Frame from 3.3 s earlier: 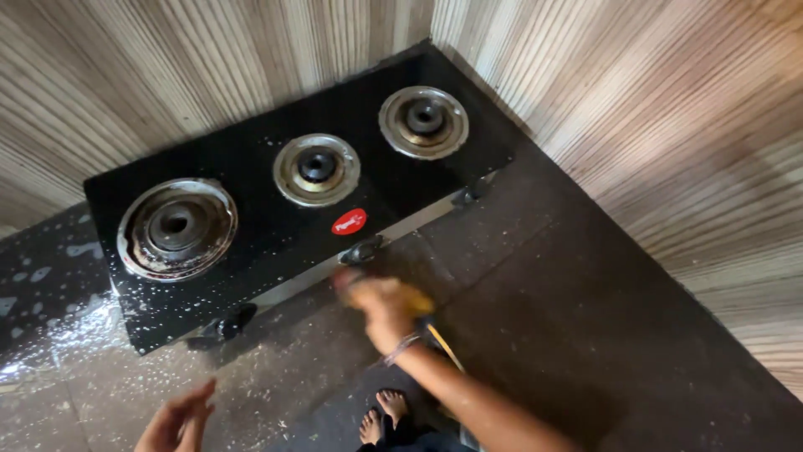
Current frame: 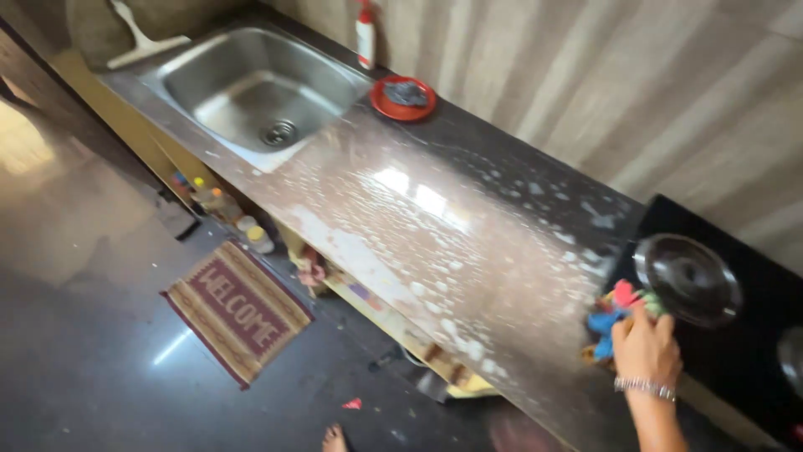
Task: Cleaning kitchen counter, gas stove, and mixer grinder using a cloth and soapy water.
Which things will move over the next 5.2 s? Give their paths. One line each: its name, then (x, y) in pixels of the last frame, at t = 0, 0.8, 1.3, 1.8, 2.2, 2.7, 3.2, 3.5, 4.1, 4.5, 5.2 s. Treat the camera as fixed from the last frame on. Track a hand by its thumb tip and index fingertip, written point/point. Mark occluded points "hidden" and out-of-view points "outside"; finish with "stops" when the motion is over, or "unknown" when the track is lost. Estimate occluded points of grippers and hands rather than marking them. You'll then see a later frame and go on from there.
multicolored cleaning cloth: (617, 319) (378, 175) (313, 101) (268, 78) (244, 50) (290, 58) (282, 82) (266, 47) (278, 68) (285, 57) (259, 71)
right hand: (626, 324)/(636, 315) (370, 182)/(388, 171) (310, 109)/(332, 87) (270, 77)/(289, 76) (286, 16)/(288, 24) outside/(320, 6) (294, 16)/(298, 19) outside (303, 21)/(310, 33) (301, 1)/(298, 8) (271, 39)/(280, 52)

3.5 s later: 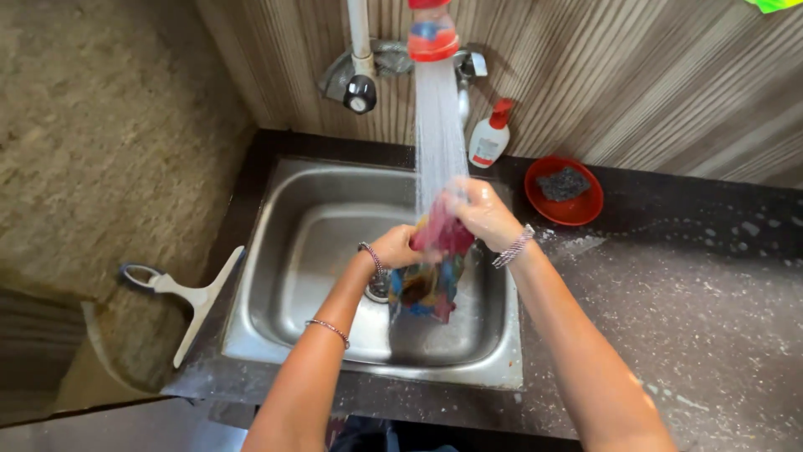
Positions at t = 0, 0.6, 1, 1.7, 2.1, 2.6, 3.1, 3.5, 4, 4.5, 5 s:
multicolored cleaning cloth: (430, 264) (429, 270) (449, 261) (423, 289) (462, 315) (442, 277) (465, 293) (442, 284) (504, 237) (482, 286) (442, 287)
left hand: (435, 257)/(432, 249) (457, 207)/(459, 210) (424, 235)/(420, 241) (416, 297)/(413, 282) (443, 230)/(449, 232) (391, 259)/(399, 249) (441, 213)/(452, 231) (454, 200)/(466, 209) (480, 314)/(478, 301) (474, 249)/(481, 250) (443, 263)/(439, 267)
right hand: (450, 210)/(447, 203) (457, 216)/(453, 218) (491, 213)/(477, 216) (445, 258)/(457, 264) (480, 234)/(470, 236) (468, 249)/(472, 247) (475, 219)/(468, 231) (452, 242)/(450, 241) (502, 179)/(499, 186) (485, 300)/(494, 263) (461, 282)/(458, 263)

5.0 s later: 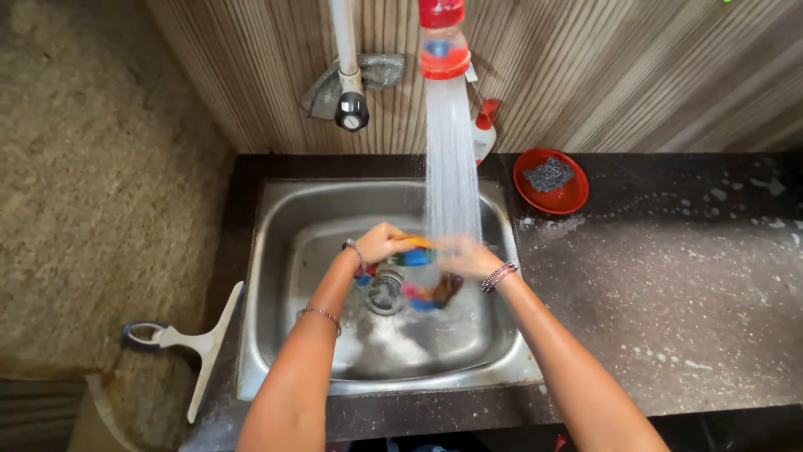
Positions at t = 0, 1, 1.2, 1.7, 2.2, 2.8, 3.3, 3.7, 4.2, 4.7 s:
multicolored cleaning cloth: (418, 270) (462, 287) (452, 278) (453, 301) (437, 263) (441, 311) (419, 341) (420, 318) (428, 314) (426, 307)
black tap knob: (351, 113) (351, 113) (351, 113) (349, 130) (353, 119) (349, 133) stops
left hand: (417, 246)/(414, 251) (457, 252)/(456, 261) (435, 260)/(442, 277) (351, 117)/(357, 131) (362, 140)/(354, 110) (449, 283)/(453, 291) (420, 345)/(441, 352) (425, 303)/(435, 307) (436, 315)/(441, 318) (435, 303)/(428, 306)
right hand: (436, 263)/(432, 245) (458, 252)/(466, 256) (454, 256)/(459, 251) (453, 267)/(462, 240) (460, 242)/(462, 229) (477, 312)/(461, 311) (427, 250)/(413, 268) (467, 326)/(458, 327) (411, 288)/(395, 255) (412, 283)/(405, 261)

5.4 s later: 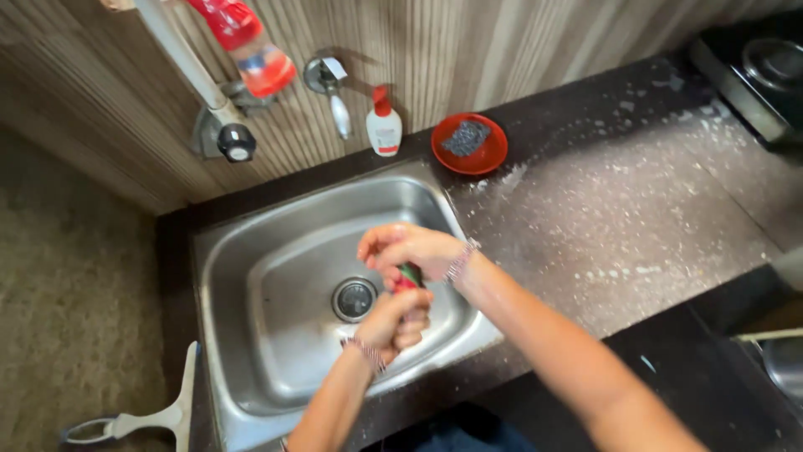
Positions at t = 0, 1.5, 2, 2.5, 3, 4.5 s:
multicolored cleaning cloth: (406, 281) (476, 309) outside outside outside outside
left hand: (418, 291)/(419, 294) (445, 336)/(446, 302) (577, 438)/(578, 430) outside outside outside
right hand: (384, 264)/(368, 257) (457, 331)/(484, 309) outside outside outside outside

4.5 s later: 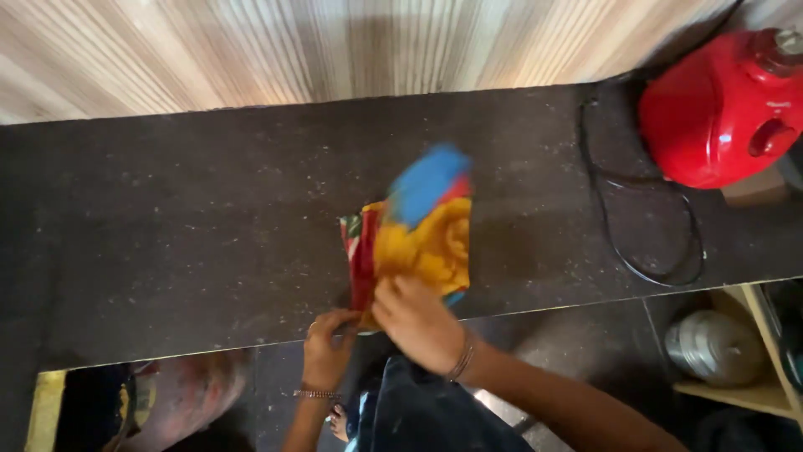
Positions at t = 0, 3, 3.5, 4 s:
multicolored cleaning cloth: (412, 245) (287, 121) (218, 107) (142, 98)
right hand: (395, 317)/(392, 310) (230, 128)/(247, 102) (171, 110)/(150, 102) (99, 109)/(64, 113)

